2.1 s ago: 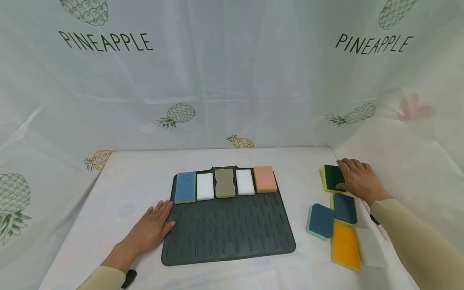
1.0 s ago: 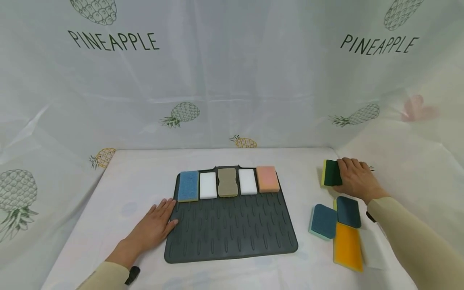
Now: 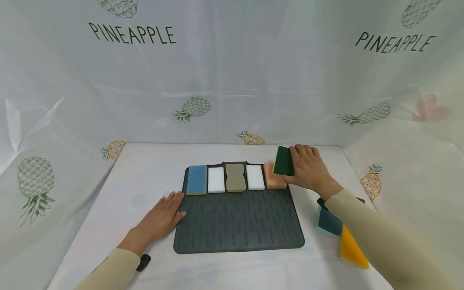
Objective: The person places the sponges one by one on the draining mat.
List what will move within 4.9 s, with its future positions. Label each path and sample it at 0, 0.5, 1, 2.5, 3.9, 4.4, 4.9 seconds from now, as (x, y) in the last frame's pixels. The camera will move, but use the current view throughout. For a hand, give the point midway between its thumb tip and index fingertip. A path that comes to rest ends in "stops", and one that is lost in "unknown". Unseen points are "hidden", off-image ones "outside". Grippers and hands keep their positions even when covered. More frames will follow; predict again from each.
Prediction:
green and yellow sponge: (285, 161) (242, 177) (200, 211) (192, 220) stops
right hand: (290, 164) (244, 179) (202, 212) (191, 223) (317, 209) (337, 216) (332, 218)

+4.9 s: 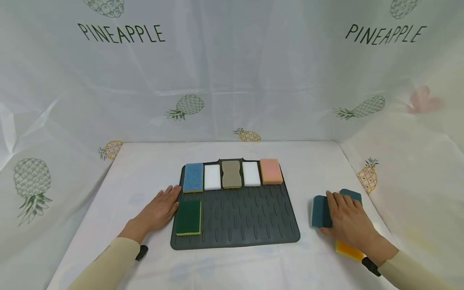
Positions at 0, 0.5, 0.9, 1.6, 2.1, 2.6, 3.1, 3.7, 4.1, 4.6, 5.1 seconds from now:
dark blue and teal sponge: (323, 212) (272, 193) (230, 204) (215, 214) stops
right hand: (326, 213) (276, 196) (230, 205) (213, 215) (213, 216) (213, 215) (247, 198) (340, 200) (353, 208) (358, 206) (358, 200)

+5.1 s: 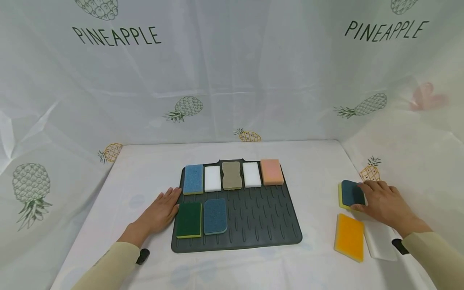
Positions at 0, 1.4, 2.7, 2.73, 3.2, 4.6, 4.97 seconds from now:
dark blue and yellow sponge: (352, 195) (298, 182) (238, 212) stops
right hand: (361, 200) (305, 184) (239, 212) (239, 212) (238, 213) (355, 244) (356, 244)

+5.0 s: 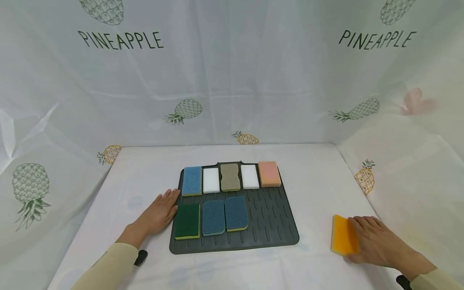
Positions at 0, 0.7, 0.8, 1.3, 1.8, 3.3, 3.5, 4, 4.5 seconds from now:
orange sponge: (344, 236) (317, 200) (311, 195) (274, 199) (259, 209) stops
white sponge: (370, 238) (370, 238) (370, 238) (370, 238) (370, 238) (370, 238) (370, 238) (367, 234) (333, 202)
right hand: (352, 244) (325, 203) (318, 198) (281, 200) (263, 209) (341, 222) (363, 237) (379, 242) (347, 213)

